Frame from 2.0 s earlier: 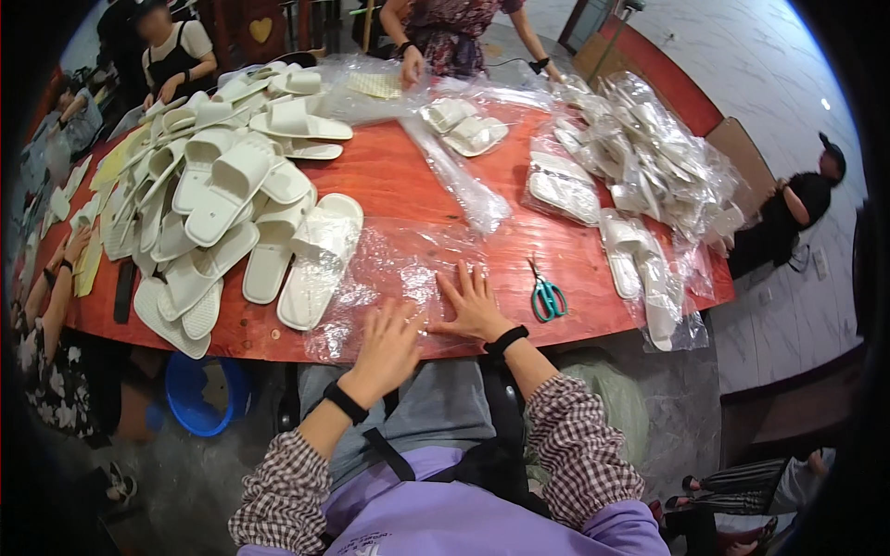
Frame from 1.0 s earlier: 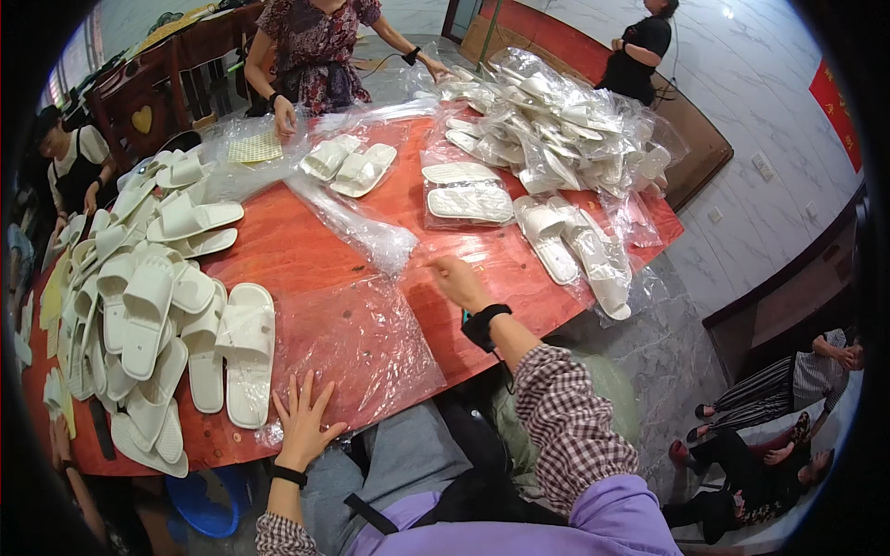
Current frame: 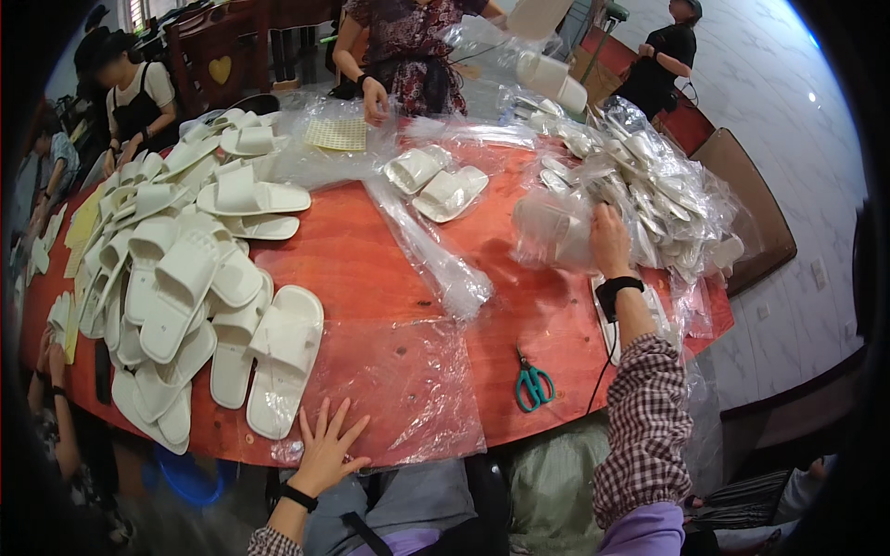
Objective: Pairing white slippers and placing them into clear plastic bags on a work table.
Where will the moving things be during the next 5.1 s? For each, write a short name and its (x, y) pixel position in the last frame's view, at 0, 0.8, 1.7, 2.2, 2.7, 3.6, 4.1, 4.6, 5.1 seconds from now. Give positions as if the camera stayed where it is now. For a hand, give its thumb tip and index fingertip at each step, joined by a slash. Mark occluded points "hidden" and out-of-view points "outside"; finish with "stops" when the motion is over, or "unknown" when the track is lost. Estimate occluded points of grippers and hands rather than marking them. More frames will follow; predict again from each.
pair of white slippers: (559, 227) (386, 394) (391, 389) (385, 385) (383, 383) (377, 381) (365, 379) (227, 399) (158, 420)
clear plastic bag: (556, 229) (389, 387) (385, 384) (363, 391) (378, 377) (371, 375) (362, 379) (367, 372) (363, 366)
left hand: (371, 465)/(366, 421) (377, 454)/(366, 413) (352, 401)/(352, 388) (249, 412)/(246, 392) (318, 431)/(318, 409) (340, 392)/(309, 356) (329, 388)/(325, 355) (205, 438)/(180, 403) (155, 481)/(135, 452)
right hand: (595, 219)/(597, 217) (420, 349)/(416, 318) (422, 381)/(427, 346) (419, 387)/(425, 347) unknown

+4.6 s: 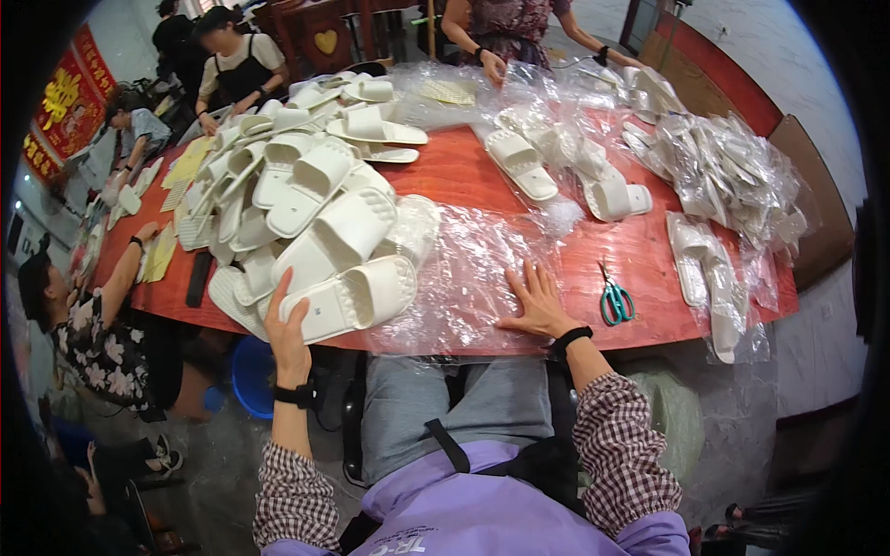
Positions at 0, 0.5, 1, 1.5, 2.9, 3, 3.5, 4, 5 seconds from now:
pair of white slippers: (345, 270) (263, 290) (179, 242) (230, 163) hidden hidden hidden hidden hidden
pair of white slippers: (407, 229) (407, 229) (407, 229) (407, 229) (275, 132) (246, 120) (272, 143) stops
clear plastic bag: (470, 278) (467, 275) (468, 281) (469, 287) (489, 292) (486, 289) (473, 288) (459, 287) (472, 287)
left hand: (311, 305)/(296, 269) (239, 349)/(225, 325) (172, 297)/(164, 285) (233, 192)/(229, 180) (247, 152)/(253, 141) (227, 133)/(233, 127) (532, 349)/(551, 316) (382, 348)/(398, 305) (448, 341)/(465, 305)

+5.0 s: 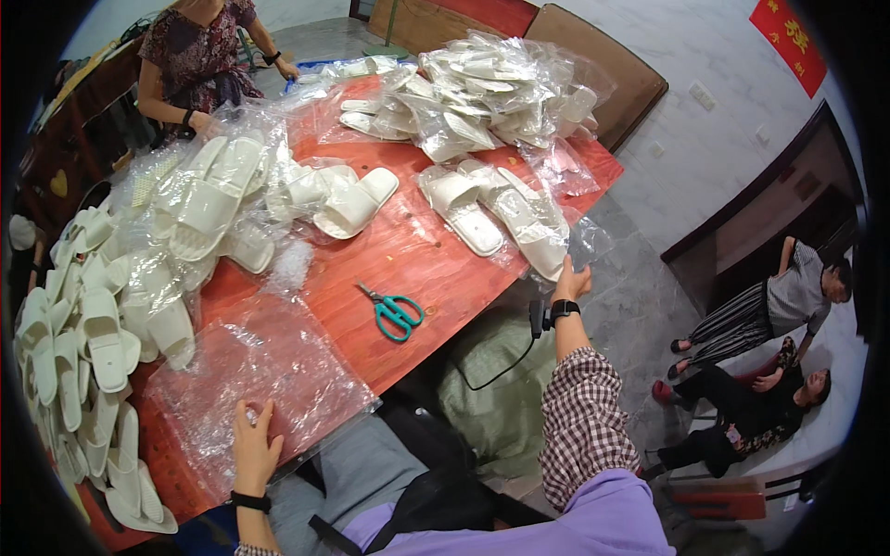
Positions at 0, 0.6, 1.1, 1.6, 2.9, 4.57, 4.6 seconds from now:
pair of white slippers: (517, 215) (535, 189) (346, 191) (253, 395) (246, 413) stops
clear plastic bag: (526, 222) (542, 193) (350, 194) (254, 398) (251, 405) stops
left hand: (281, 443)/(268, 405) (287, 437)/(274, 400) (265, 413)/(253, 387) (227, 415)/(227, 399) (162, 411)/(152, 394) (200, 425)/(176, 407) (192, 426)/(172, 411)
right hand: (565, 258)/(585, 263) (581, 219)/(578, 214) (504, 219)/(477, 206) (342, 372)/(334, 344) (285, 304)/(293, 271) (346, 398)/(320, 353) (333, 399)/(301, 355)

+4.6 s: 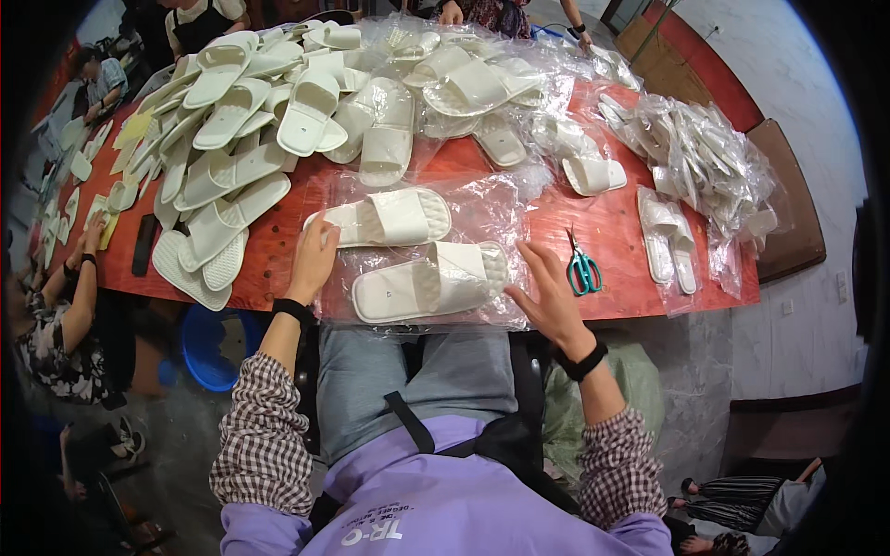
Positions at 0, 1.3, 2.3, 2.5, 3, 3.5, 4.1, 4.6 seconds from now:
pair of white slippers: (409, 252) (408, 252) (419, 250) (408, 244) (322, 247) (316, 233) (371, 254) (351, 178)
clear plastic bag: (421, 253) (422, 247) (441, 250) (436, 241) (424, 261) (462, 252) (453, 257) (445, 262)
left hand: (335, 231)/(321, 207) (416, 279)/(431, 243) (434, 265)/(446, 238) (416, 259)/(422, 234) (320, 241)/(318, 238) (277, 285)/(277, 263) (378, 252)/(375, 241) (319, 179)/(314, 176)
right hand: (510, 289)/(528, 234) (469, 267)/(476, 226) (486, 265)/(493, 224) (484, 279)/(495, 225) (463, 295)/(473, 232) (465, 289)/(475, 232) unknown

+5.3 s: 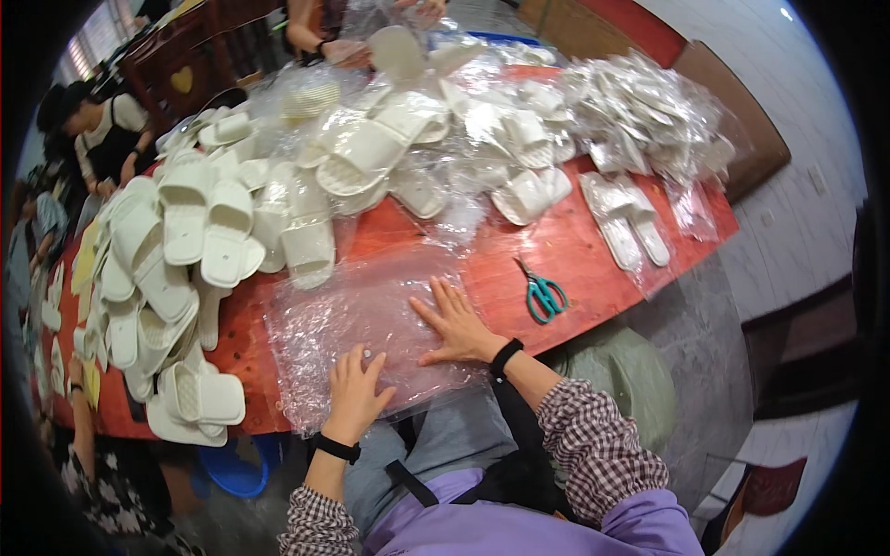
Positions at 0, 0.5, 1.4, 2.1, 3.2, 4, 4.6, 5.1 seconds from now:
pair of white slippers: (624, 220) (625, 215) (644, 229) (390, 325) (386, 330) (373, 339) (375, 333) (381, 328)
clear plastic bag: (627, 227) (629, 221) (643, 231) (388, 329) (382, 330) (381, 334) (388, 335) (389, 332)
left hand: (390, 394)/(382, 354) (384, 402)/(382, 358) (389, 395)/(391, 351) (394, 388)/(383, 354) (303, 336)/(285, 340) (309, 355)/(298, 329) (342, 353)/(325, 313) (377, 342)/(392, 322)
right hand: (422, 362)/(416, 298) (608, 242)/(606, 236) (672, 202)/(662, 167) (434, 283)/(458, 253) (467, 323)/(464, 297) (437, 283)/(426, 252) (454, 306)/(448, 266) unknown

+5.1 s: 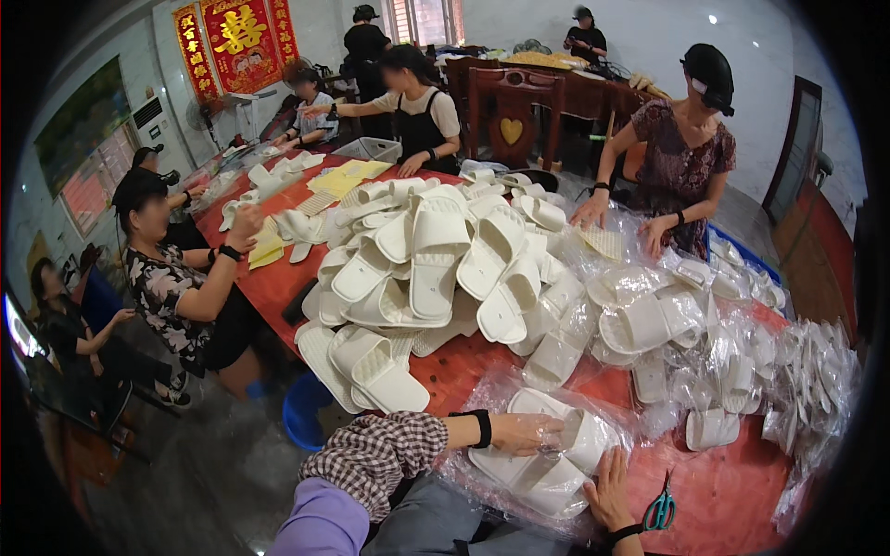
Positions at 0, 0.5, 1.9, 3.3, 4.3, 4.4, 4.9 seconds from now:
pair of white slippers: (552, 450) (550, 449) (605, 474) (557, 428) (530, 433) (539, 445) (538, 455)
teal scissors: (662, 506) (662, 506) (662, 506) hidden (649, 478) (654, 490) (658, 499)
clear plastic bag: (543, 454) (544, 452) (504, 444) stops
left hand: (535, 456)/(557, 451) (536, 463)/(538, 458) (603, 485)/(608, 471) (561, 450)/(562, 437) (520, 446)/(520, 442) (535, 453)/(534, 452) (518, 462)/(519, 461)

